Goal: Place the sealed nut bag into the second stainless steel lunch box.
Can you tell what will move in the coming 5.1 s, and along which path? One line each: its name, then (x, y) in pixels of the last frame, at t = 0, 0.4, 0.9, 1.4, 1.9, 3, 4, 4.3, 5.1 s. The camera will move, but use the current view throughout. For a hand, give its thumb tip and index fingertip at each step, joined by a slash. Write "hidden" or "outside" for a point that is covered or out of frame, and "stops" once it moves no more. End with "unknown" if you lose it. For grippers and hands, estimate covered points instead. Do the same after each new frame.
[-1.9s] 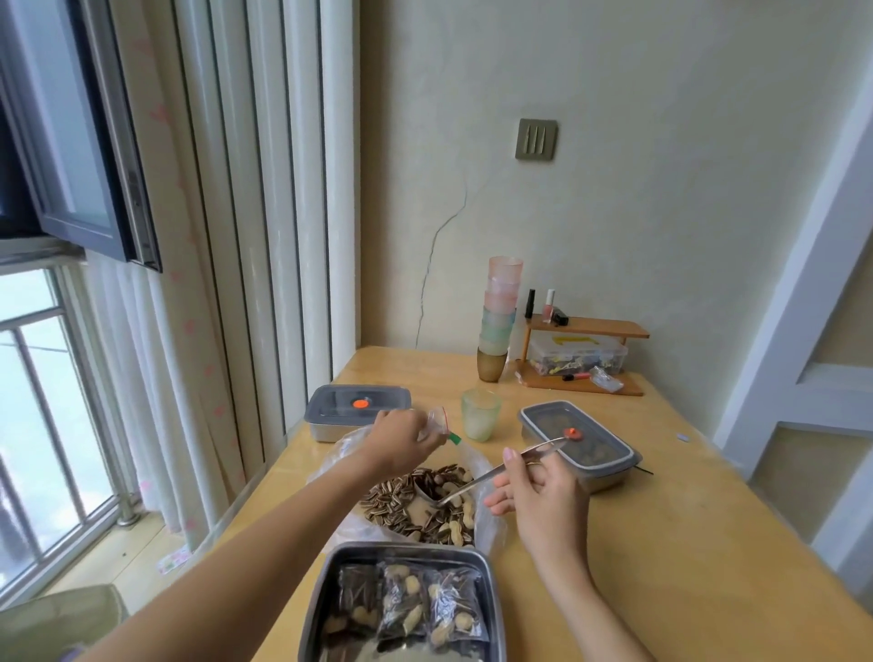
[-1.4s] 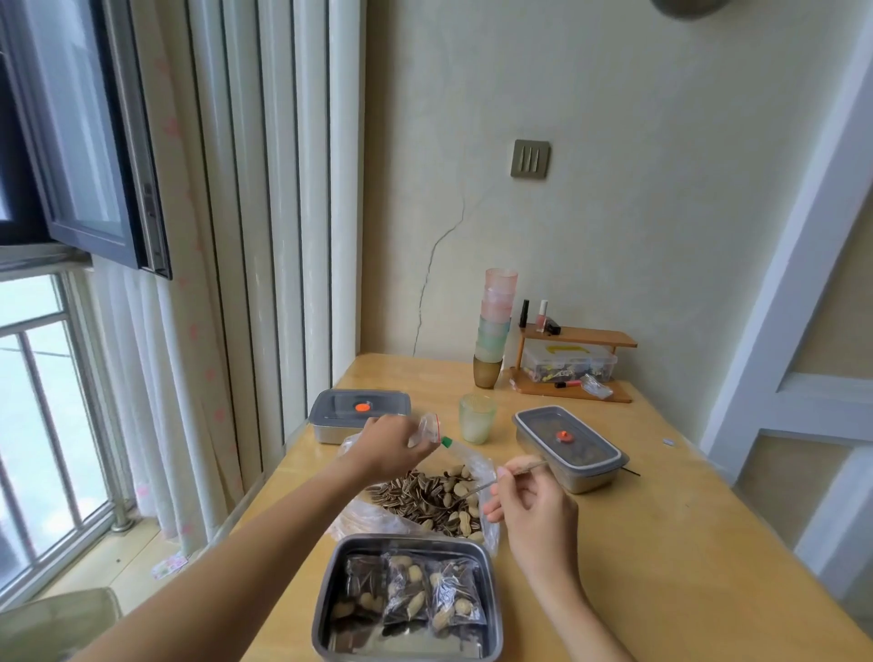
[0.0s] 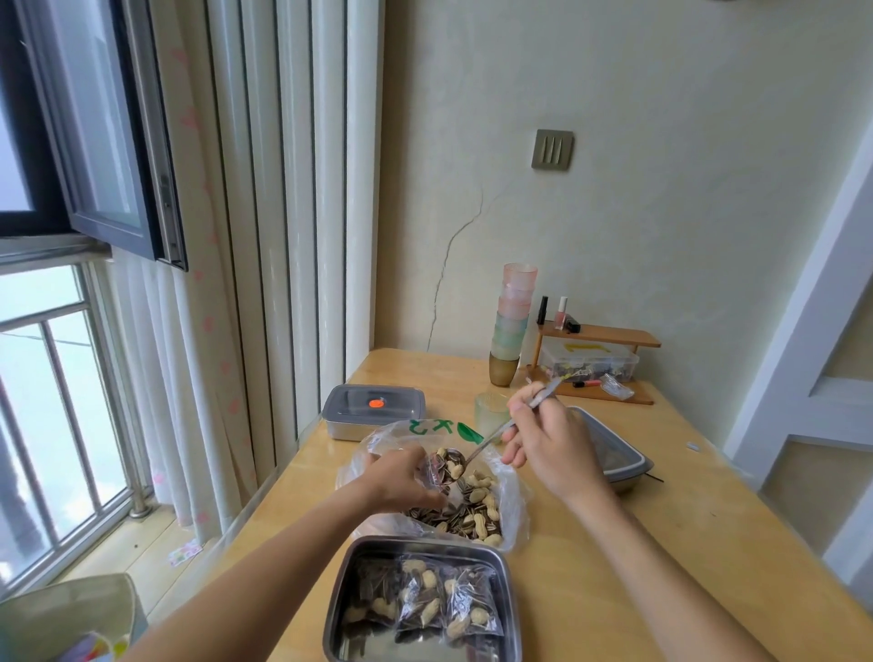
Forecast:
long metal spoon: (494, 435) (453, 422) (456, 418) (483, 416) (508, 477) (505, 487) (501, 425) (490, 425) (463, 424)
small zip bag of nuts: (439, 485) (432, 463) (432, 457) (417, 455) (464, 439) (454, 447) (425, 473) (431, 473) (427, 466)
left hand: (447, 499)/(425, 468) (454, 471)/(426, 459) (453, 462)/(441, 447) (439, 450)/(426, 444) (481, 447)/(474, 447) (471, 435)/(460, 432) (442, 474)/(430, 464) (452, 471)/(435, 463) (453, 461)/(438, 453)
right hand: (519, 399)/(512, 420) (456, 403)/(456, 406) (469, 396)/(464, 404) (522, 374)/(520, 389) (553, 439)/(537, 469) (530, 478)/(524, 489) (543, 392)/(532, 413) (520, 396)/(509, 410) (487, 412)/(481, 417)

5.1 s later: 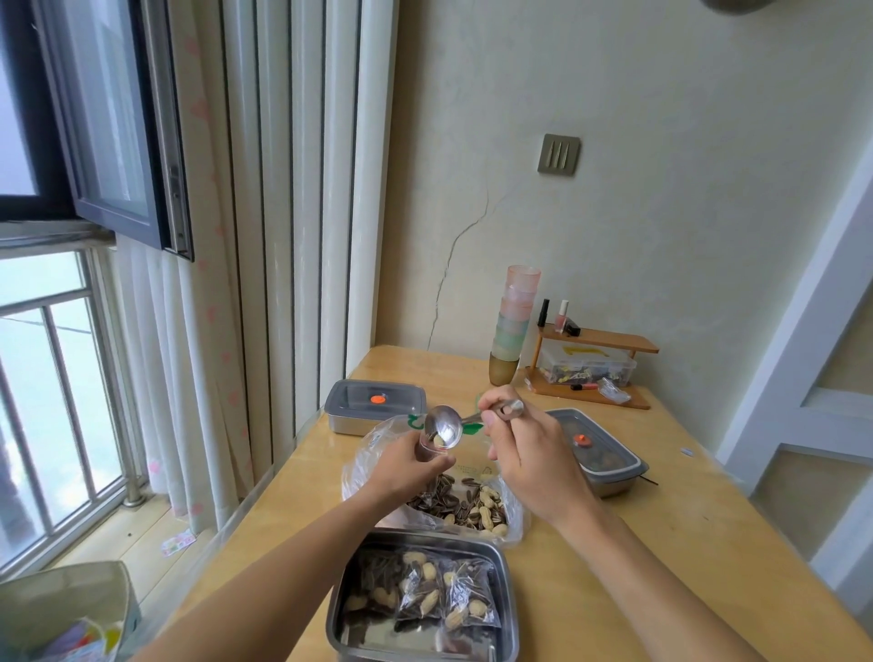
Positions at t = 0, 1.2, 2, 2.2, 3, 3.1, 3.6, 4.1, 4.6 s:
long metal spoon: (468, 420) (504, 465) (531, 482) (524, 487) (522, 461) (515, 449) (458, 436) (510, 454) (482, 462)
left hand: (454, 457)/(439, 449) (443, 439)/(430, 439) (433, 453)/(421, 452) (435, 459)/(422, 456) (437, 485)/(417, 466) (439, 484)/(420, 467) (446, 469)/(429, 458) (435, 465)/(424, 447) (443, 454)/(429, 426)
right hand: (492, 409)/(486, 414) (552, 435)/(537, 455) (565, 444)/(553, 475) (543, 456)/(544, 486) (561, 439)/(547, 461) (561, 424)/(545, 449) (476, 448)/(467, 447) (560, 423)/(545, 443) (509, 457)/(509, 487)

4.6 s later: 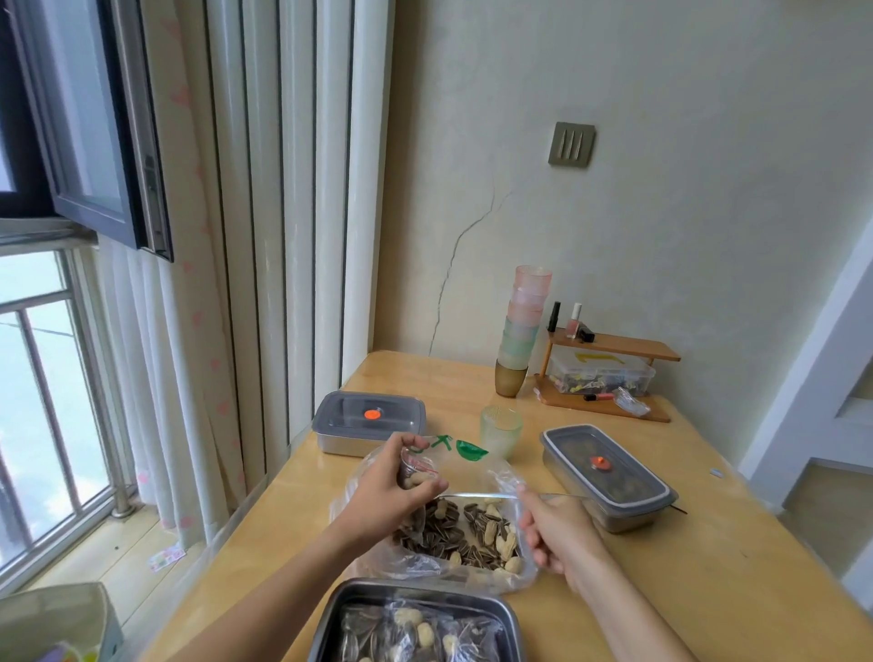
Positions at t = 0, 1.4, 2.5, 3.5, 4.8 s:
long metal spoon: (488, 496) (529, 501) stops
small zip bag of nuts: (416, 486) (432, 501) (432, 498) (431, 508) (440, 509)
left hand: (443, 484)/(427, 451) (443, 479)/(434, 443) (433, 466)/(433, 477) (437, 475)/(439, 481) (441, 479)/(442, 481)
right hand: (520, 487)/(520, 523) (451, 472)/(446, 482) (454, 476)/(459, 468) (455, 476)/(455, 484) (460, 476)/(460, 483)

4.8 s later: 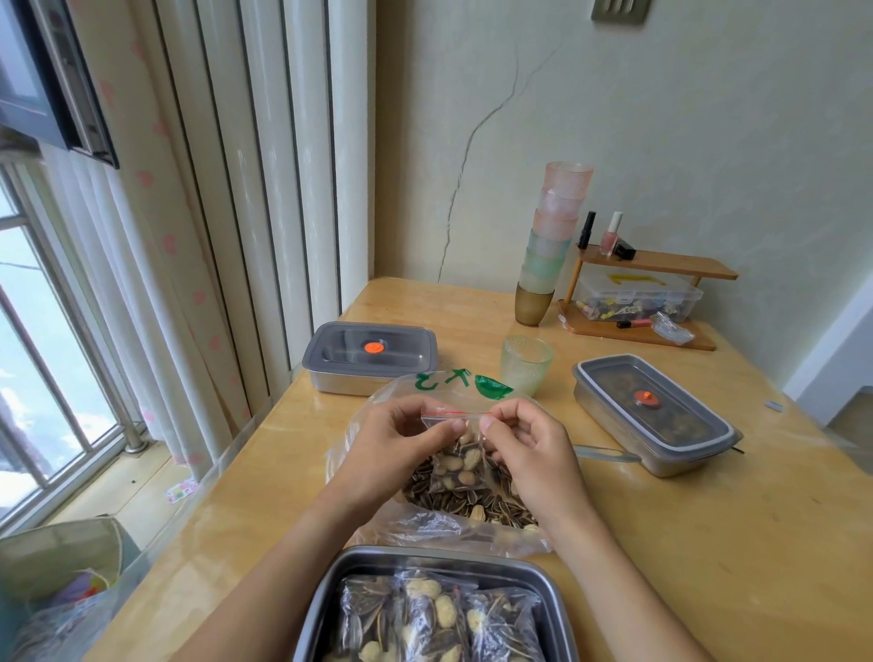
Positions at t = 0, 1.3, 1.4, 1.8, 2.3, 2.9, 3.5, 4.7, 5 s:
left hand: (459, 424)/(460, 426) (452, 425)/(452, 428) (452, 425)/(452, 429) (453, 426)/(457, 428) (452, 428)/(454, 431) (455, 429)/(455, 430) (451, 425)/(446, 427) (456, 419)/(444, 416) (463, 451)/(454, 416)
right hand: (482, 420)/(483, 429) (474, 427)/(477, 432) (474, 428)/(477, 433) (470, 428)/(470, 434) (468, 431)/(466, 437) (475, 427)/(474, 439) (480, 426)/(481, 436) (480, 417)/(473, 414) (492, 418)/(479, 415)

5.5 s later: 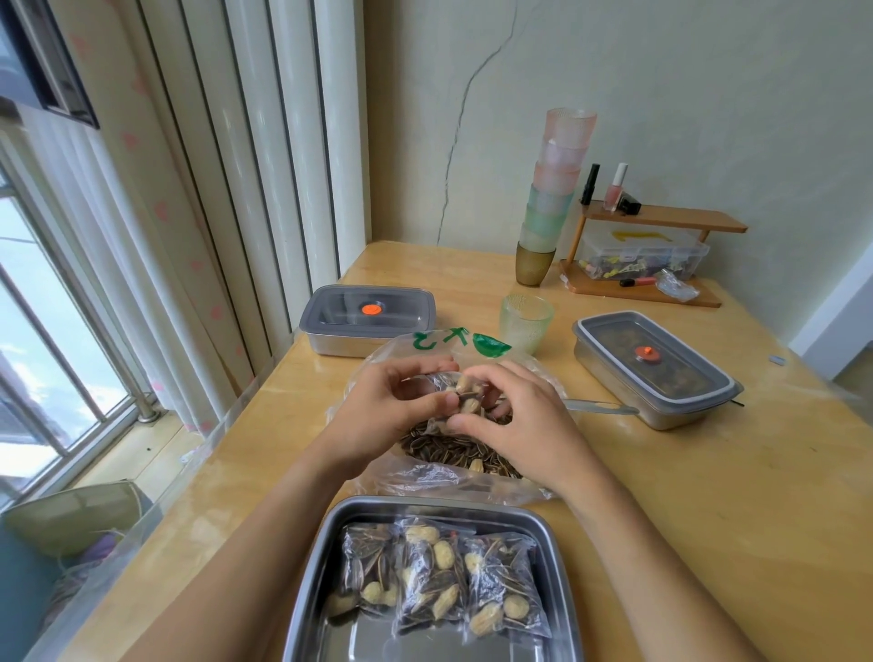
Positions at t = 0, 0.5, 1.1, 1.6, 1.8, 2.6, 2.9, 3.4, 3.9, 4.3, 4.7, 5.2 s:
small zip bag of nuts: (461, 403) (466, 390) (364, 626) (360, 634) (363, 619) stops
empty small zip bag: hidden hidden hidden hidden hidden hidden hidden (523, 294) (475, 393) (425, 418) (453, 389) (450, 385)
left hand: (449, 400)/(453, 372) (447, 380)/(454, 358) (398, 488)/(412, 502) (365, 474)/(406, 505) (372, 470)/(407, 509) (407, 428)/(407, 446) (407, 426)/(407, 441) (365, 395)/(379, 398) (380, 404)/(375, 373) (396, 397)/(409, 367) (454, 402)/(450, 374) (432, 396)/(422, 372)
right hand: (448, 419)/(458, 382) (455, 403)/(459, 370) (382, 637)/(351, 574) (348, 650)/(349, 623) (447, 518)/(445, 522) (547, 317)/(539, 333) (505, 305)/(525, 326) (528, 275)/(529, 300) (491, 372)/(484, 378) (443, 395)/(425, 394) (459, 366)/(474, 356) (456, 385)/(465, 355)

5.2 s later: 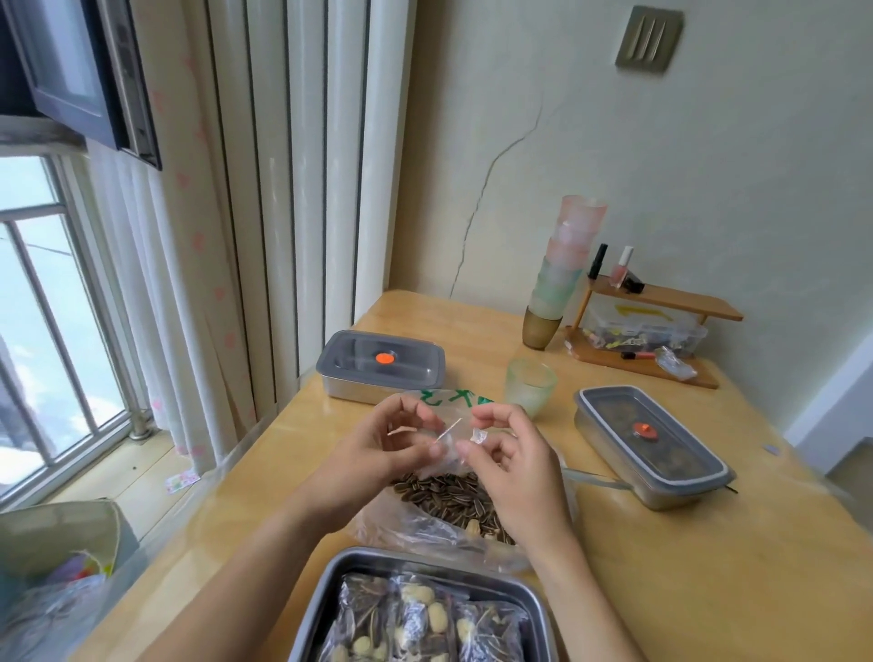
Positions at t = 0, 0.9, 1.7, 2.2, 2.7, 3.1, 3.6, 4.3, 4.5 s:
empty small zip bag: (456, 444) (455, 455) (437, 448) (439, 448) (443, 458) (441, 463) (440, 470) (445, 467) (441, 456)
left hand: (438, 453)/(430, 428) (432, 457)/(432, 459) (439, 452)/(435, 438) (440, 453)/(433, 443) (443, 451)/(440, 452) (438, 460)/(435, 459) (439, 462)/(439, 461) (443, 459)/(439, 463) (439, 462)/(435, 448)
right hand: (461, 444)/(473, 417) (492, 440)/(492, 415) (434, 456)/(434, 452) (452, 463)/(446, 455) (458, 450)/(452, 462) (454, 456)/(452, 471) (453, 458)/(447, 461) (459, 466)/(474, 471) (472, 465)/(477, 465)

